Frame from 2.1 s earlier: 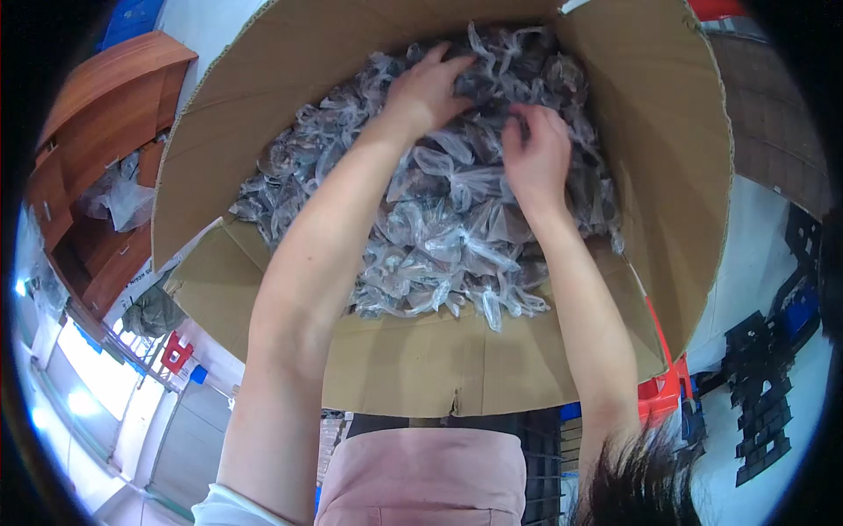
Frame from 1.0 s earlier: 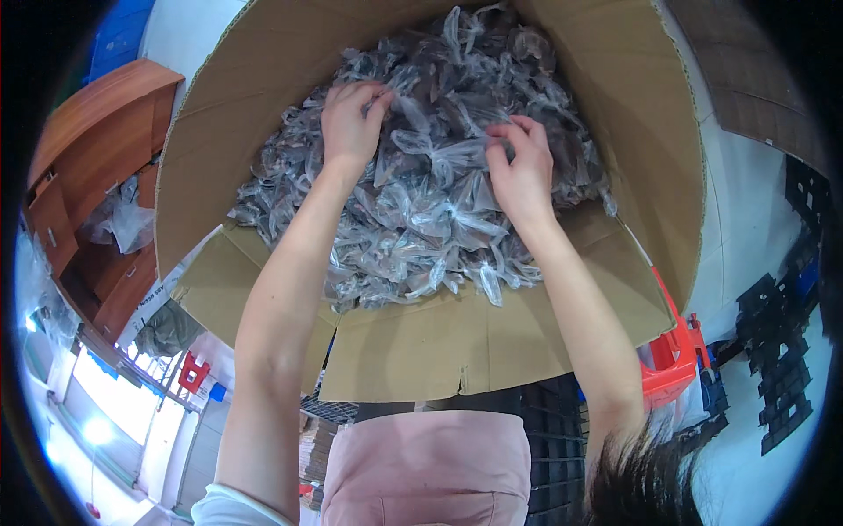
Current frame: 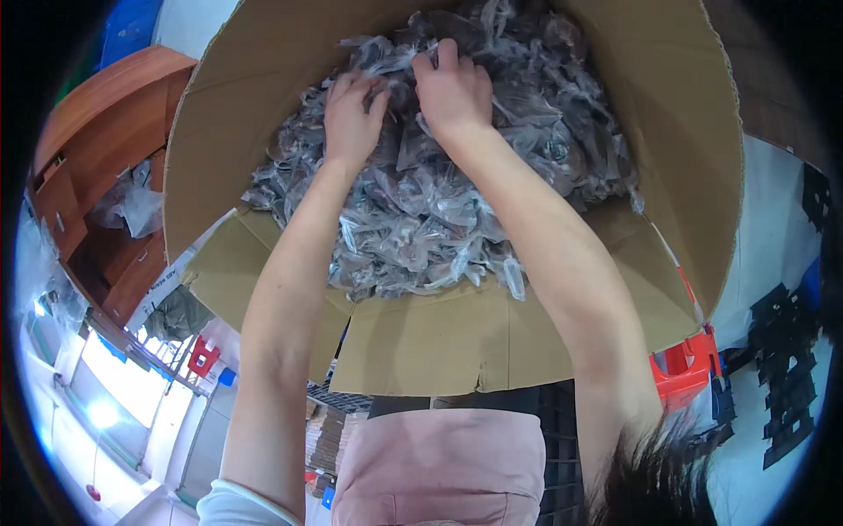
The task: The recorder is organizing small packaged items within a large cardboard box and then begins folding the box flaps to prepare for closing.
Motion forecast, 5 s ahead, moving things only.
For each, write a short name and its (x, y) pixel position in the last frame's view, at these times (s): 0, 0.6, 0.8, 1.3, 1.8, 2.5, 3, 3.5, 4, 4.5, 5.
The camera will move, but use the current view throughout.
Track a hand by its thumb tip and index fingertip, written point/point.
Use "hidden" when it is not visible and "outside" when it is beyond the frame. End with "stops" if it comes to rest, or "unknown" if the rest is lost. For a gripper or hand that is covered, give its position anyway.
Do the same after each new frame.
small knotted clear bag of brown parts: hidden hidden hidden (528, 75) (538, 52) hidden hidden hidden hidden hidden hidden
small knotted clear bag of brown parts: hidden hidden hidden hidden hidden hidden hidden (595, 192) (590, 199) (617, 189) (590, 196)
left hand: (383, 93)/(379, 79) (409, 59)/(401, 56) (400, 71)/(401, 42) (419, 107)/(422, 72) (467, 60)/(464, 17) (499, 116)/(502, 78) (592, 217)/(617, 220) (539, 174)/(540, 130) unknown
right hand: (423, 77)/(426, 63) (436, 79)/(447, 56) (421, 73)/(419, 47) (575, 51)/(565, 50) (537, 59)/(555, 38) (522, 144)/(546, 127) (551, 272)/(558, 255) (560, 190)/(582, 206) (606, 214)/(582, 204) (602, 185)/(608, 194) (568, 203)/(568, 205)

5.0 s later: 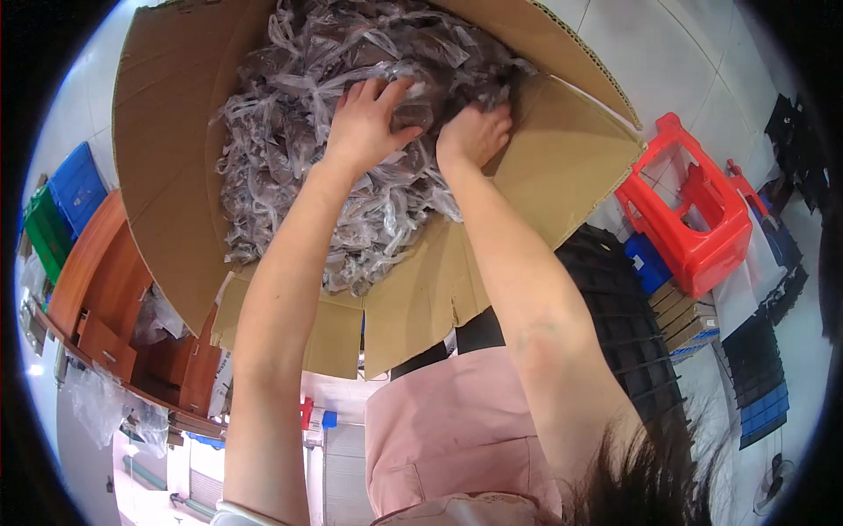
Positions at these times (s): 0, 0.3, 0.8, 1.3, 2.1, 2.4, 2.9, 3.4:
small knotted clear bag of brown parts: hidden hidden hidden (459, 107) (453, 95) (509, 63) (531, 47) (510, 59)
left hand: (413, 130)/(408, 78) (422, 126)/(410, 82) (385, 92)/(386, 87) (429, 134)/(429, 78) (387, 93)/(379, 82) (408, 147)/(404, 124) (384, 211)/(372, 190) (419, 141)/(402, 109)
right hand: (471, 111)/(477, 112) (462, 113)/(480, 107) (455, 128)/(459, 125) (446, 97)/(453, 100) (448, 109)/(476, 76) (513, 74)/(530, 55) (523, 54)/(550, 52) (507, 74)/(513, 60)

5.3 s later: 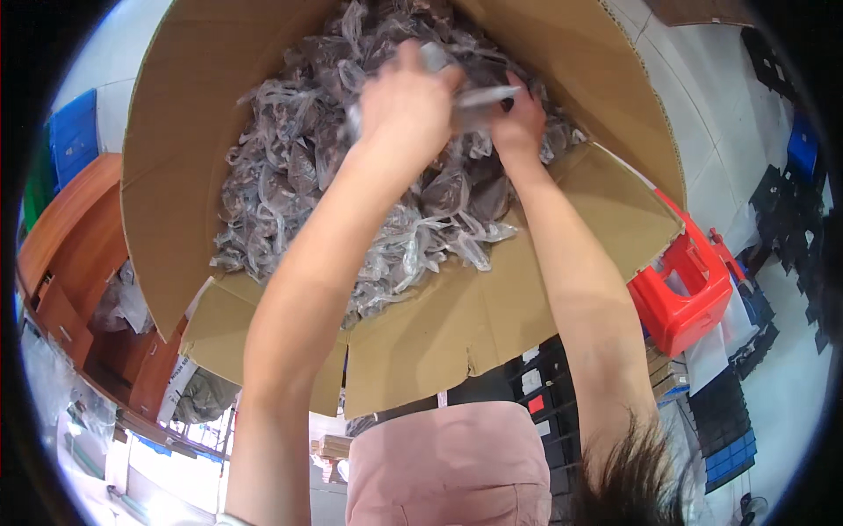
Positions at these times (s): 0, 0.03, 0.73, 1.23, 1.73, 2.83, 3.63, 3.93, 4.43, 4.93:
small knotted clear bag of brown parts: (454, 85) (457, 79) (385, 75) hidden hidden hidden hidden hidden hidden hidden
small knotted clear bag of brown parts: hidden hidden hidden (409, 154) (401, 219) (387, 265) (350, 291) (354, 291) (352, 306) (358, 289)
left hand: (441, 125)/(451, 70) (448, 117)/(461, 65) (392, 164)/(394, 117) (398, 169)/(366, 120) (392, 265)/(376, 235) (389, 289)/(381, 289) (354, 333)/(350, 329) (358, 320)/(343, 303) (345, 319)/(356, 314) (376, 323)/(377, 310)
right hand: (483, 100)/(509, 72) (483, 104)/(511, 74) (462, 80)/(465, 48) (449, 128)/(455, 122) (527, 117)/(534, 112) (380, 274)/(375, 237) (365, 316)/(352, 310) (377, 295)/(361, 293) (380, 332)/(375, 329) (368, 308)/(363, 271)

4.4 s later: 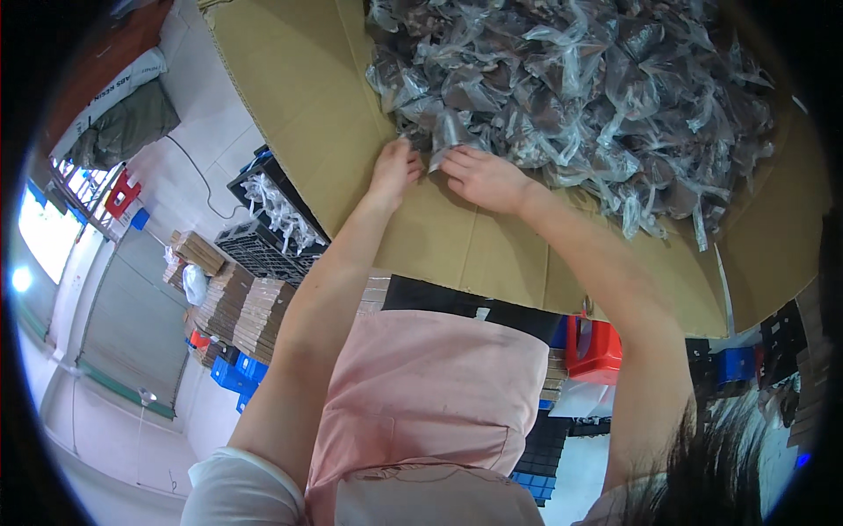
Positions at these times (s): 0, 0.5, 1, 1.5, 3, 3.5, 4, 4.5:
small knotted clear bag of brown parts: (450, 134) (466, 124) (448, 143) (457, 142) hidden hidden hidden hidden
left hand: (407, 135)/(411, 139) (427, 166)/(433, 153) (422, 128)/(424, 133) (434, 155)/(423, 139) (437, 154)/(418, 145) (459, 133)/(423, 128) (469, 162)/(455, 142) (487, 142)/(457, 104)
right hand: (463, 187)/(459, 178) (460, 150)/(493, 117) (467, 194)/(462, 186) (476, 163)/(483, 155) (526, 160)/(530, 157) (536, 172)/(545, 154) (503, 158)/(529, 154) (535, 165)/(551, 137)

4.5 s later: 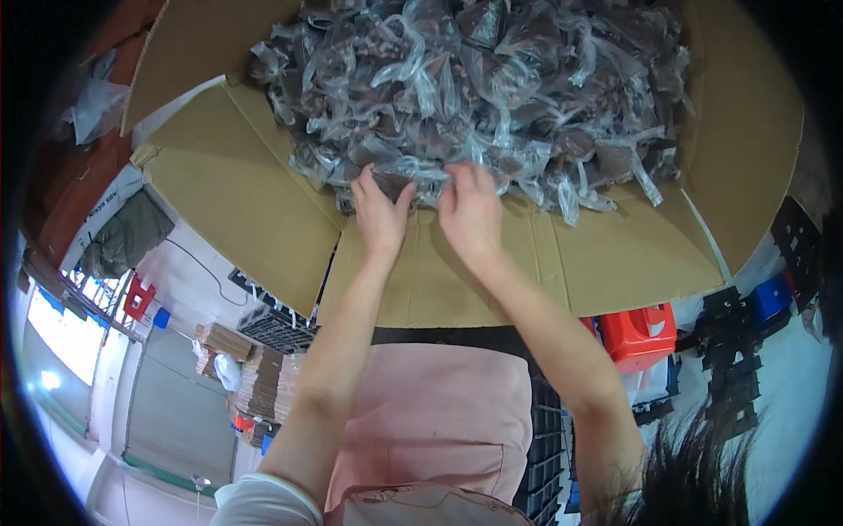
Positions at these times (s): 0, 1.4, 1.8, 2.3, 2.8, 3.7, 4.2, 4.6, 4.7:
small knotted clear bag of brown parts: hidden hidden hidden hidden hidden (288, 130) (315, 135) (310, 124) (302, 116)
left hand: (409, 186)/(371, 162) (433, 158)/(412, 159) (439, 107)/(419, 68) (416, 131)/(428, 83) (462, 145)/(454, 88) (312, 178)/(297, 165) (336, 120)/(316, 111) (328, 115)/(306, 105) (327, 104)/(300, 94)
right hand: (448, 192)/(453, 160) (507, 101)/(516, 67) (498, 98)/(510, 51) (515, 110)/(503, 66) (540, 152)/(508, 119) (326, 137)/(298, 119) (454, 78)/(453, 49) (495, 48)/(503, 12) (500, 41)/(506, 7)

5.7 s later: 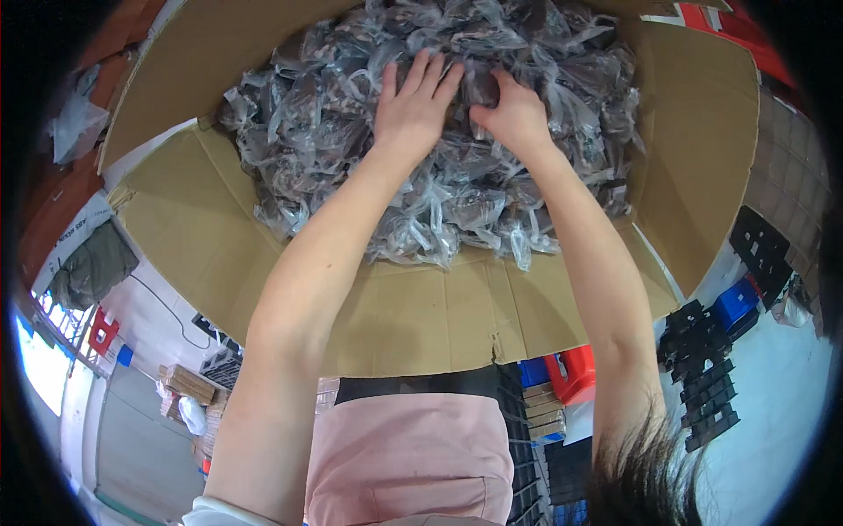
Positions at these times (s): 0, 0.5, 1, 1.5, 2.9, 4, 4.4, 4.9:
left hand: (438, 101)/(458, 65) (447, 75)/(453, 49) (505, 95)/(531, 72) (496, 100)/(527, 64) (509, 204)/(528, 167) (504, 210)/(527, 194) (514, 208)/(540, 190) (585, 100)/(604, 66)
right hand: (476, 103)/(501, 71) (485, 86)/(529, 81) (529, 85)/(522, 86) (532, 109)/(557, 87) (559, 176)/(577, 153) (581, 194)/(575, 194) (566, 147)/(584, 134) (593, 119)/(616, 112)

